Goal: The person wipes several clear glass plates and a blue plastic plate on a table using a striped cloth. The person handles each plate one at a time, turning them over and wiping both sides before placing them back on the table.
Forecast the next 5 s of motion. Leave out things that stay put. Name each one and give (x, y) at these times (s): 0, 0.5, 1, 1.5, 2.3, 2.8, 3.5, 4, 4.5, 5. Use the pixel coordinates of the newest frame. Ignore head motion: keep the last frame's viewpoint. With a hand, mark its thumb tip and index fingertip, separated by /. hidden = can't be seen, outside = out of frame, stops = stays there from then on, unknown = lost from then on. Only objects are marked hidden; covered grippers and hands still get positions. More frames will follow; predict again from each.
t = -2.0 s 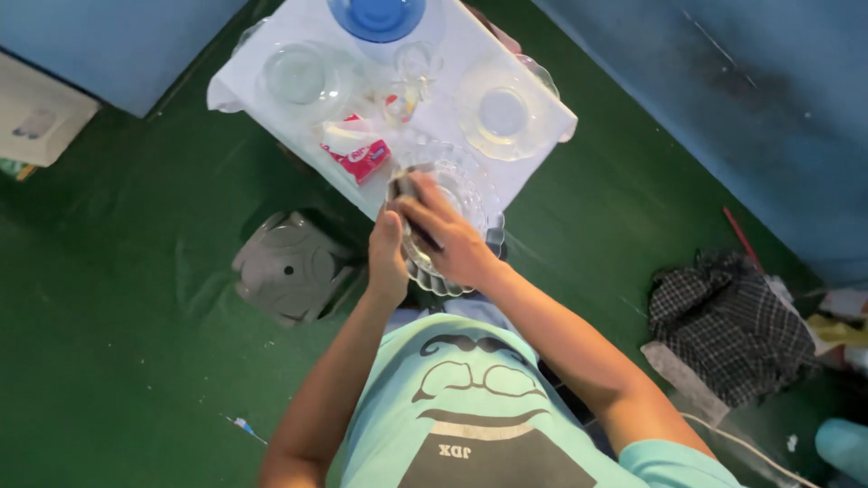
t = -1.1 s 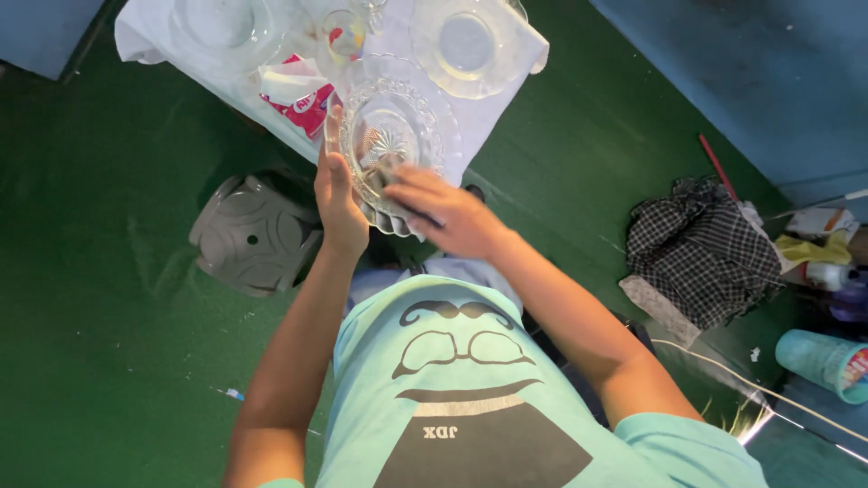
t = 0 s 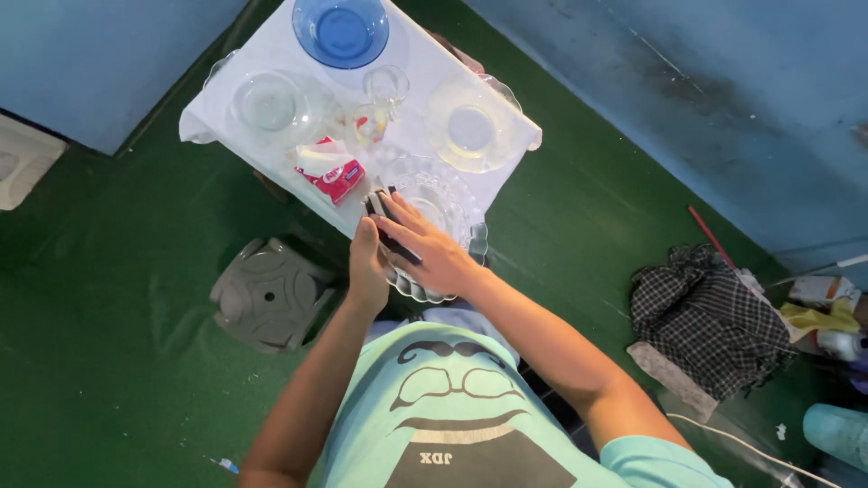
black and white striped cloth: (388, 221) (400, 246) (428, 177) (411, 217) (426, 244) (473, 164) (446, 166) (420, 236) (431, 185) (445, 219)
clear glass plate with patterned fluted rim: (429, 239) (402, 217) (434, 232) (400, 216) (391, 221) (419, 233) (423, 234) (409, 217) (421, 241) (415, 239)
left hand: (367, 214)/(389, 193) (348, 205)/(355, 174) (368, 218)/(383, 187) (337, 200)/(352, 168) (326, 210)/(349, 203) (367, 227)/(388, 222) (364, 220)/(415, 227) (340, 206)/(393, 209) (365, 217)/(410, 225) (391, 228)/(401, 225)
right hand: (385, 258)/(373, 220) (403, 274)/(388, 241) (417, 201)/(418, 163) (408, 246)/(399, 210) (414, 260)/(407, 241) (460, 190)/(482, 152) (443, 180)/(446, 155) (412, 269)/(415, 227) (423, 206)/(423, 175) (437, 225)/(447, 209)

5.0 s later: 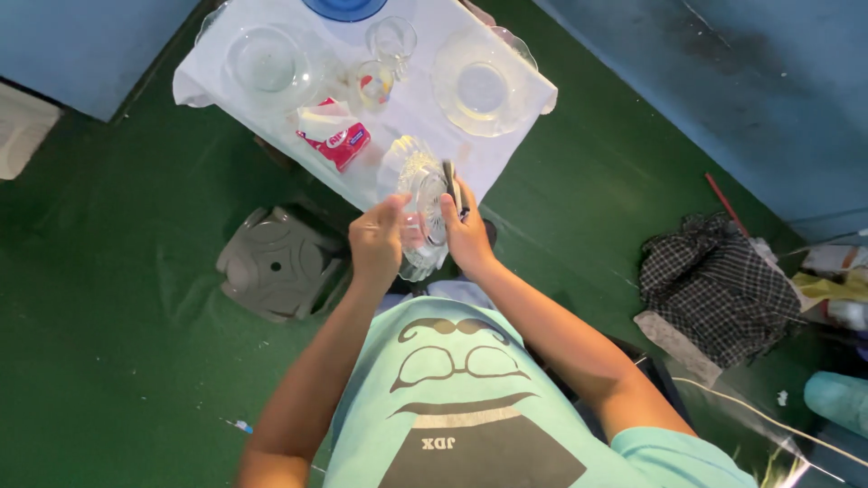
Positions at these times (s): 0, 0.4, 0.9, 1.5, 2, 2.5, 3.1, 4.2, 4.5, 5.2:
black and white striped cloth: (453, 188) (497, 184) (512, 174) (390, 209) (426, 239) (449, 230) (508, 202) (278, 355) (269, 349) (3, 331)
clear glass plate with patterned fluted rim: (422, 210) (445, 204) (425, 204) (431, 225) (398, 214) (413, 192) (425, 180) (431, 173) stops
left hand: (397, 199)/(408, 195) (437, 246)/(451, 234) (390, 221)/(377, 198) (389, 228)/(396, 212) (380, 229)/(373, 211) (396, 216)/(382, 206) (417, 213)/(400, 216) outside/(247, 471) outside (27, 399)/(3, 372)
right hand: (445, 195)/(455, 178) (501, 162)/(487, 165) (496, 192)/(518, 165) (392, 243)/(376, 211) (430, 256)/(415, 229) (454, 242)/(444, 221) (513, 203)/(502, 191) (279, 358)/(276, 343) (272, 349)/(270, 337) (4, 324)/(13, 331)

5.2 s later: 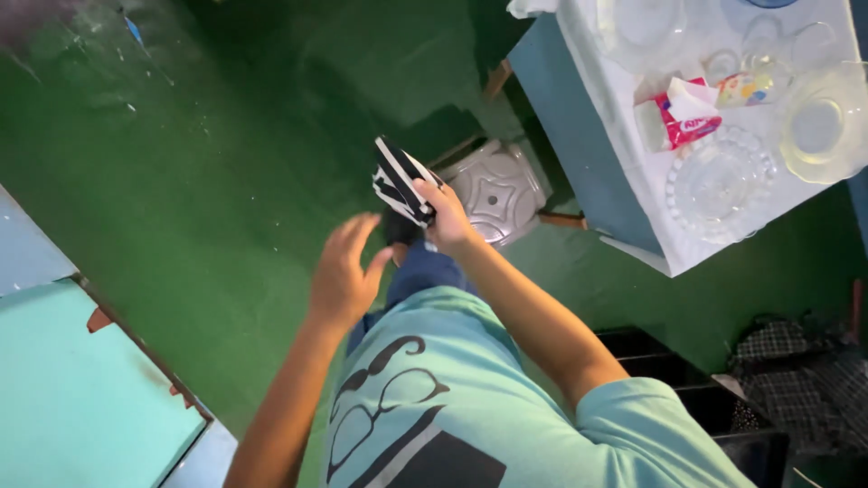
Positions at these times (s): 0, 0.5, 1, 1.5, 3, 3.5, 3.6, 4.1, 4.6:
black and white striped cloth: (403, 182) (420, 108) (418, 8) outside (613, 85) (635, 47) (658, 40) outside outside
clear glass plate with wavy edge: (644, 20) (644, 20) (644, 20) (644, 20) (631, 27) outside outside outside outside
left hand: (390, 249)/(377, 216) (410, 119)/(410, 105) (383, 21)/(393, 5) outside outside outside outside outside outside
right hand: (409, 176)/(408, 186) (424, 140)/(423, 78) (418, 54)/(433, 1) (450, 2)/outside (619, 77)/(611, 99) (642, 58)/(628, 71) (665, 47)/(653, 64) outside outside

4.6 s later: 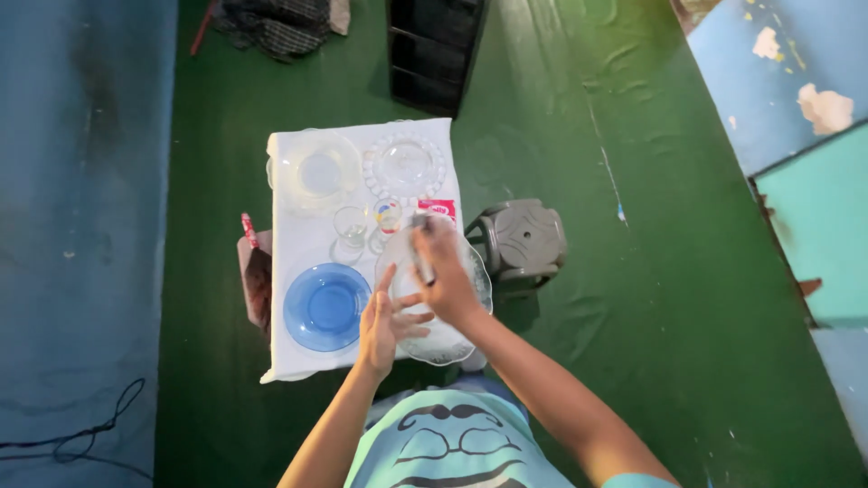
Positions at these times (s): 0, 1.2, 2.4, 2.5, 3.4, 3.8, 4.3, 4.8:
black and white striped cloth: (423, 249) (388, 308) (372, 250) (351, 280) (396, 240) (393, 240) (394, 275) (356, 303)
clear glass plate with wavy edge: (433, 293) (383, 275) (404, 296) (410, 297) (398, 297) (385, 290) (370, 271) (369, 275)
left hand: (378, 289)/(387, 268) (338, 286)/(343, 264) (349, 293)/(364, 273) (347, 299)/(366, 284) (340, 295)/(360, 274) (329, 293)/(345, 271) (316, 286)/(328, 263) (321, 289)/(329, 263)
right hand: (411, 267)/(411, 232) (387, 330)/(380, 293) (369, 280)/(363, 241) (350, 315)/(334, 282) (390, 260)/(386, 230) (390, 261)/(379, 234) (398, 295)/(391, 264) (358, 334)/(341, 295)

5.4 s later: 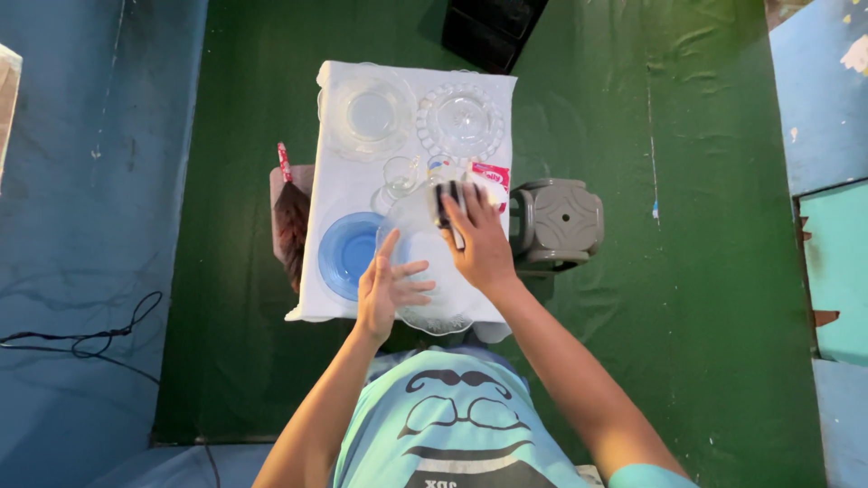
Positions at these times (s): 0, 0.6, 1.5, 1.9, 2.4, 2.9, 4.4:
black and white striped cloth: (456, 207) (406, 286) (432, 200) (428, 242) (420, 242) (390, 259) (427, 271)
clear glass plate with wavy edge: (437, 260) (424, 246) (427, 272) (392, 240) (432, 260) (435, 274) (408, 244)
left hand: (380, 255)/(393, 233) (369, 250)/(378, 224) (366, 264)/(384, 240) (334, 252)/(346, 224) (377, 259)/(388, 235) (379, 271)/(403, 258) (354, 252)/(361, 227)
right hand: (445, 231)/(443, 197) (410, 316)/(392, 283) (423, 220)/(418, 189) (424, 266)/(417, 237) (417, 268)/(409, 231) (402, 288)/(377, 261) (425, 290)/(416, 261)

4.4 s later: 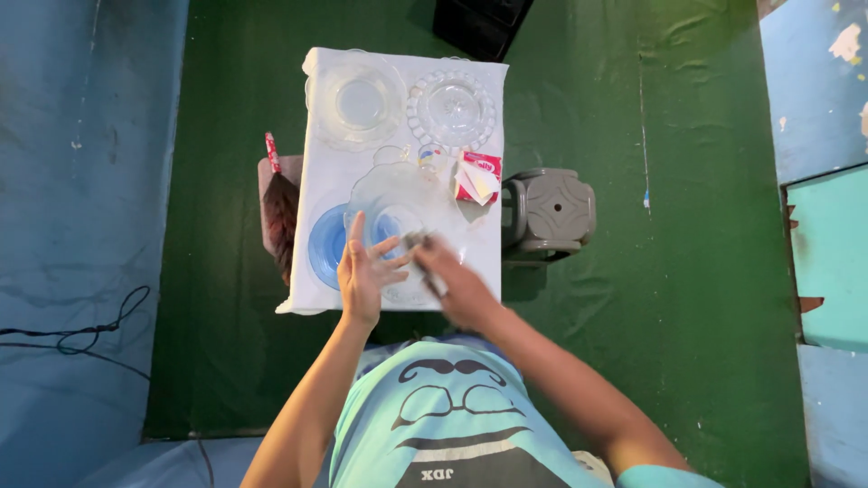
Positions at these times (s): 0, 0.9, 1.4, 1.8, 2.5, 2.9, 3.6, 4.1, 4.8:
black and white striped cloth: (423, 260) (375, 254) (408, 220) (409, 270) (474, 265) (508, 214) (452, 221) (438, 269) (459, 235)
clear glass plate with wavy edge: (404, 233) (425, 259) (421, 268) (411, 239) (429, 256) (437, 261) (431, 286) (416, 258) (421, 266)
left hand: (349, 241)/(356, 217) (362, 254)/(380, 239) (360, 258)/(377, 237) (356, 235)/(365, 213) (386, 241)/(376, 220) (393, 255)/(412, 255) (379, 258)/(424, 270) (361, 251)/(406, 253) (365, 258)/(408, 257)
right hand: (421, 280)/(412, 250) (374, 292)/(362, 249) (400, 243)/(391, 217) (413, 310)/(403, 270) (455, 286)/(459, 257) (496, 226)/(504, 196) (444, 231)/(447, 202) (428, 292)/(438, 251) (452, 259)/(464, 225)

